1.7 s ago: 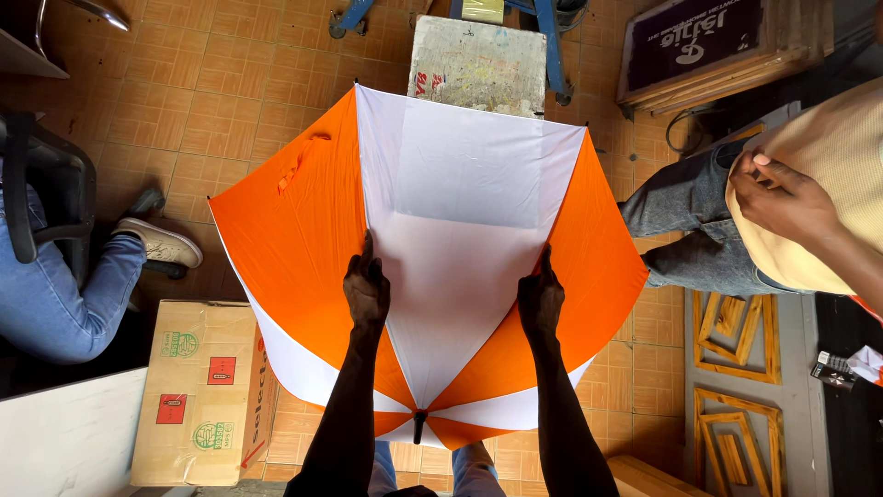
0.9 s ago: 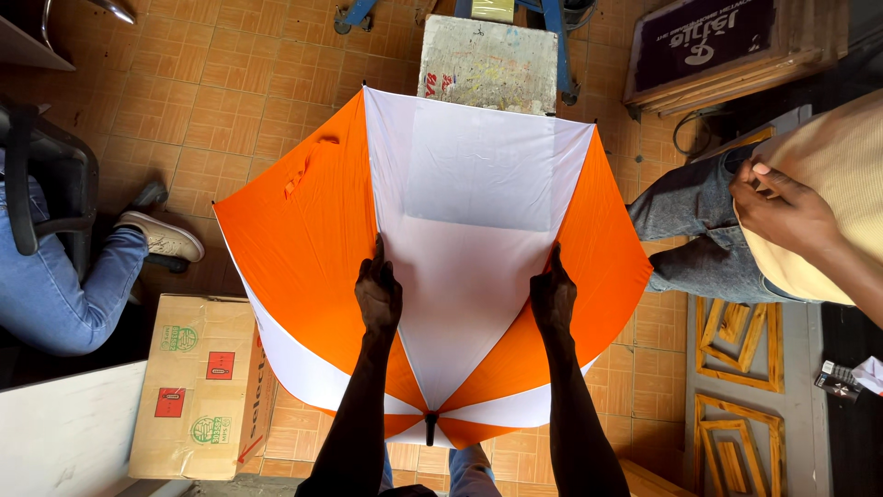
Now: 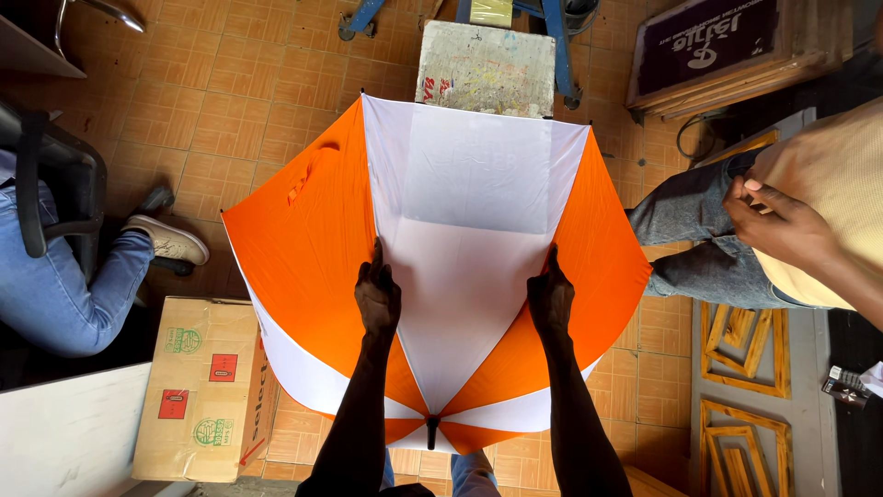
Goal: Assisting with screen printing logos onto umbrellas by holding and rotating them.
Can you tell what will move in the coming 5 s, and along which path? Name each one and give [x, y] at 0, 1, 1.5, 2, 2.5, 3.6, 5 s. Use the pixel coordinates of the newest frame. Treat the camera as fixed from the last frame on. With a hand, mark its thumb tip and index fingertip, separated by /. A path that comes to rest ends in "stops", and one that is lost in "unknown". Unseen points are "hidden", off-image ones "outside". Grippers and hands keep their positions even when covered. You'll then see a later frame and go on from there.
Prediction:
left hand: [383, 268]/[379, 246] [383, 263]/[379, 243] [384, 262]/[383, 250] [384, 264]/[386, 257] stops
right hand: [541, 283]/[556, 249] [537, 283]/[552, 248] [540, 280]/[539, 271] [537, 282]/[539, 270] [539, 282]/[543, 267] [538, 282]/[539, 274] [537, 284]/[542, 267]

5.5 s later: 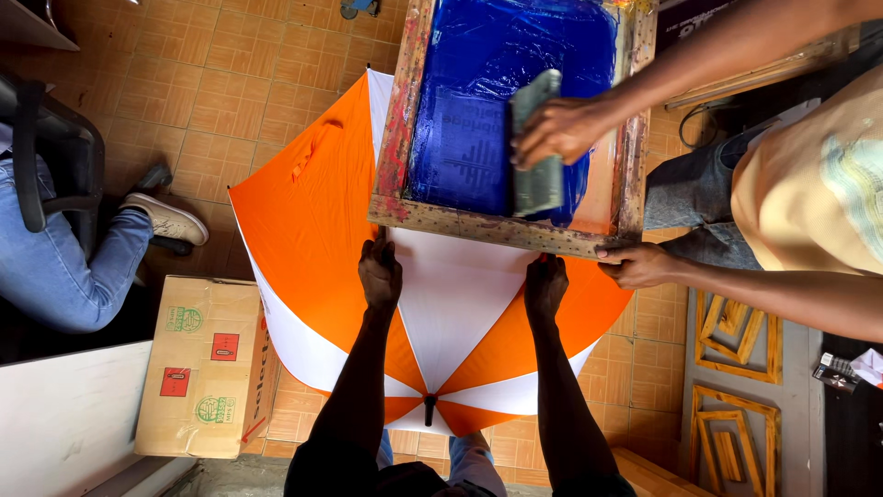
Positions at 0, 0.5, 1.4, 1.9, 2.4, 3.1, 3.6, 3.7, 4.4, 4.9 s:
orange and white umbrella: [441, 269] [444, 267] [444, 267] [445, 267] [445, 267] [445, 265] [444, 261] [443, 258] [451, 247] [449, 233]
left hand: [388, 241]/[389, 240] [389, 242]/[388, 235] [390, 238]/[390, 240] [389, 243]/[388, 230] [388, 240]/[386, 231] [389, 242]/[385, 227] [387, 242]/[377, 217] [387, 243]/[378, 218] [375, 239]/[365, 215] [352, 246]/[339, 223]

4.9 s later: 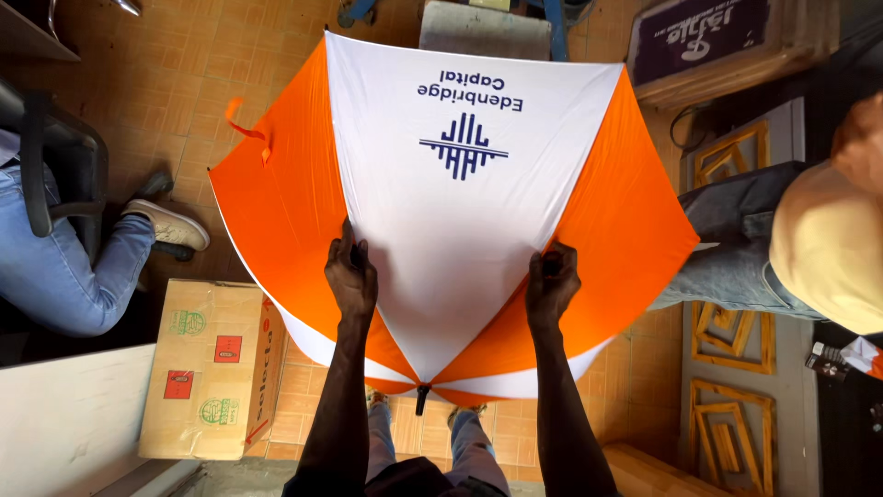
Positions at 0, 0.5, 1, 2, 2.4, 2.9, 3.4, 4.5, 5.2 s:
orange and white umbrella: [453, 228] [449, 230] [456, 228] [451, 250] [398, 308] outside outside outside outside
left hand: [359, 242]/[346, 220] [380, 330]/[377, 333] [441, 376]/[441, 388] [405, 317]/[390, 301] [415, 390]/[391, 370] outside outside outside outside
right hand: [540, 257]/[551, 248] [545, 257]/[557, 246] [561, 253]/[571, 244] [574, 284]/[589, 268] [604, 267]/[617, 251] [564, 335]/[568, 329] outside outside outside

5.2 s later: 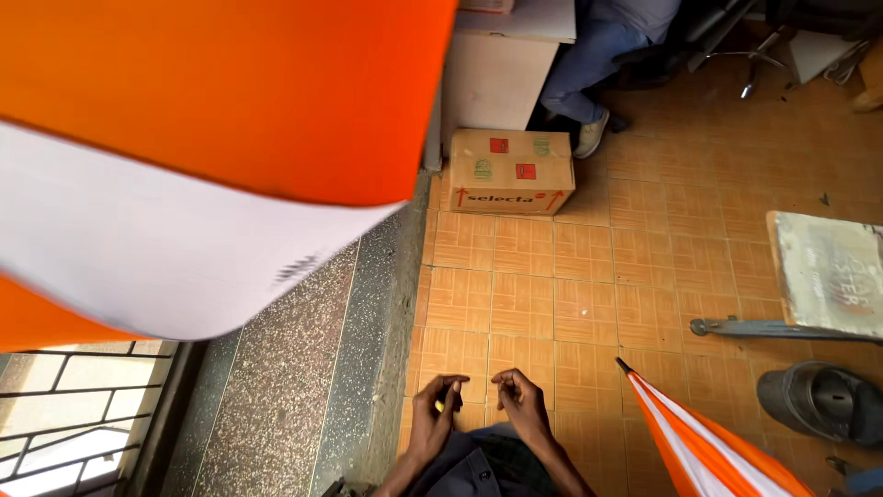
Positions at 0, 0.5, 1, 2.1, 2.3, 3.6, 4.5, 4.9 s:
left hand: [459, 382]/[469, 383] [465, 398]/[469, 391] outside outside outside outside outside outside
right hand: [499, 386]/[492, 385] [520, 403]/[515, 407] [567, 493]/outside outside outside outside outside outside

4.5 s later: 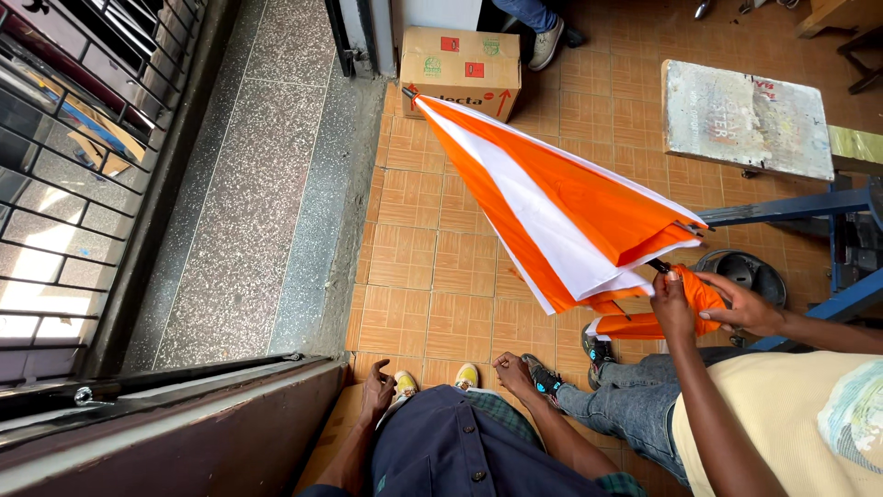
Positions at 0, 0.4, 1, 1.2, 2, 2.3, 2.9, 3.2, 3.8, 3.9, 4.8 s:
orange and white umbrella: [566, 207] [566, 207] [566, 207] [566, 207] [406, 144] [381, 112] [417, 116] [428, 132] [413, 101] [431, 102] [420, 142]
left hand: [390, 376]/[389, 358] [388, 390]/[389, 376] [389, 396]/[389, 382] [390, 394]/[389, 380] [338, 364]/[318, 356] [292, 336]/[289, 343] [326, 327]/[309, 312] [352, 295]/[346, 302] [362, 250]/[348, 259] [347, 243]/[348, 241] [332, 115]/[312, 110]
right hand: [496, 361]/[494, 366] [496, 379]/[494, 385] [494, 372]/[493, 378] [497, 364]/[492, 368] [484, 336]/[477, 335] [454, 299]/[442, 268] [352, 353]/[329, 287] [354, 344]/[343, 280] [377, 276]/[383, 274] [400, 245]/[408, 280] [476, 204]/[475, 221]

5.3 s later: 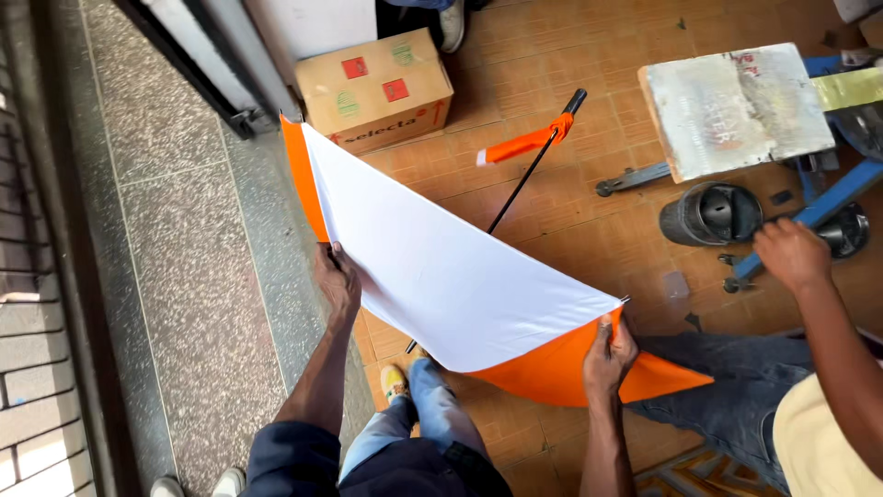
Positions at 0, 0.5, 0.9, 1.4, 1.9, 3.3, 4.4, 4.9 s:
orange and white umbrella: [462, 283] [516, 213] [519, 167] [560, 154] [601, 181] [632, 191] [622, 183] [618, 175]
left hand: [334, 246]/[337, 255] [406, 157]/[402, 174] [432, 113]/[426, 132] [478, 128]/[473, 123] [540, 133]/[536, 134] [600, 134]/[611, 119] [609, 122]/[610, 117] [607, 120]/[610, 114]
right hand: [610, 318]/[599, 321] [523, 313]/[539, 321] [541, 271]/[537, 278] [566, 271]/[583, 272] [601, 283]/[621, 288] [678, 266]/[702, 267] [665, 255]/[687, 258] [663, 253]/[690, 254]

